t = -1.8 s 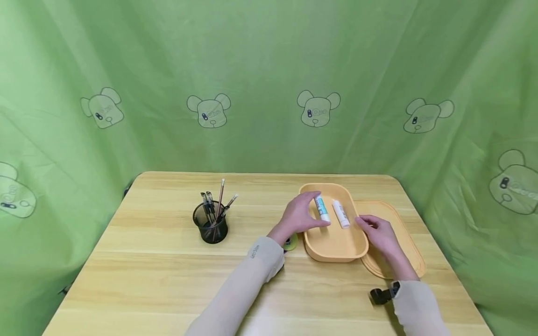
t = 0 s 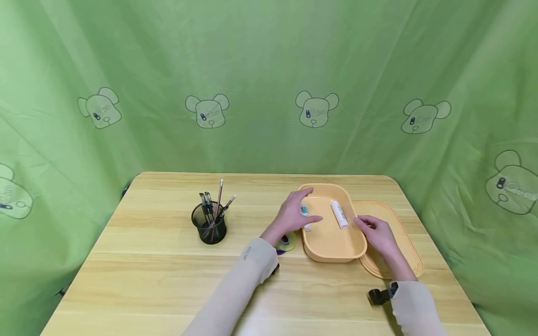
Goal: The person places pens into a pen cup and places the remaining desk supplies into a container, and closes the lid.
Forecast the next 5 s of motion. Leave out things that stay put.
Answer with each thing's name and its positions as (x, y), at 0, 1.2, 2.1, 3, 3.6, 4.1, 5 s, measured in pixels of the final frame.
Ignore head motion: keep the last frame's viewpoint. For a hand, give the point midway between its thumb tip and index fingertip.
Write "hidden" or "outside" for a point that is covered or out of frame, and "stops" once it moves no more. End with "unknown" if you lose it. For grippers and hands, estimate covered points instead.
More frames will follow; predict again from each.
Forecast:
teal and white glue stick: hidden (296, 217) (291, 206) (300, 195) (320, 205) (321, 211) (312, 217)
left hand: (329, 201) (310, 214) (306, 204) (314, 194) (335, 204) (336, 209) (335, 210)

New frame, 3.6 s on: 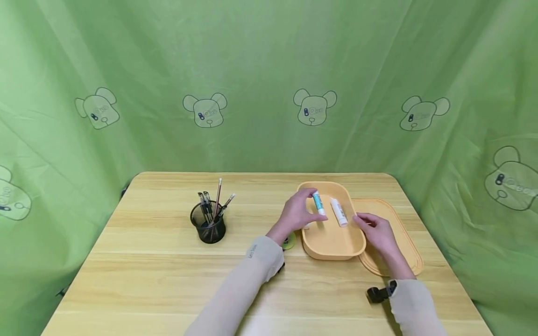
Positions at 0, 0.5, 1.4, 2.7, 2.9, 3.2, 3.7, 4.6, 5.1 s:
teal and white glue stick: (319, 203) (320, 210) (311, 215) stops
yellow-green tape roll: (288, 241) (288, 241) (288, 241) (288, 241) (288, 241) (288, 241) (285, 238) (284, 230) (288, 222)
left hand: (334, 203) (335, 208) (334, 208) (309, 214) (304, 223) (302, 231) (301, 235) (302, 229) (305, 222)

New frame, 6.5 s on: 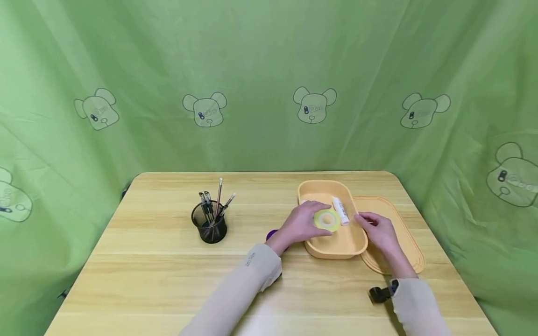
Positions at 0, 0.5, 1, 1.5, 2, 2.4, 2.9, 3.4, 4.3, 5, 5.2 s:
left hand: (342, 220) (347, 218) (346, 219) (345, 214) (343, 212) (330, 204) (306, 209) (295, 228) (294, 236) (297, 231) (298, 228)

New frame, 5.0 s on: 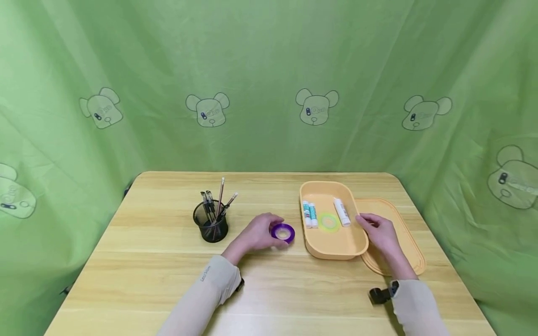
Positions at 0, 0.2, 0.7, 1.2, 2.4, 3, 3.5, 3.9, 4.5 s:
purple tape roll: (282, 233) (284, 232) (291, 222) (303, 221) (338, 232) (338, 239) stops
left hand: (298, 231) (299, 228) (306, 221) (317, 219) (353, 232) (353, 238) (350, 237) (355, 230) (340, 200)

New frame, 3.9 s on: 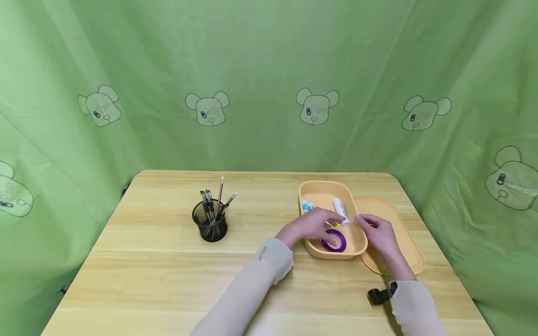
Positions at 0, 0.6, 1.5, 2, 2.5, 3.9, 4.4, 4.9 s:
left hand: (354, 230) (339, 200) (314, 204) stops
right hand: (369, 215) (369, 215) (369, 214) (369, 214) (370, 214) (416, 224) unknown

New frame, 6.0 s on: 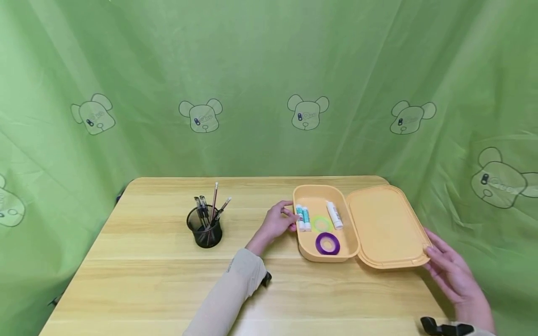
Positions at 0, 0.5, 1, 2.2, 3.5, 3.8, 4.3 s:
orange container lid: (388, 227) (387, 221) (382, 217) (357, 210) (341, 213) (341, 216) (341, 219)
right hand: (436, 239) (438, 232) (430, 228) (381, 225) (343, 231) (338, 234) (334, 238)

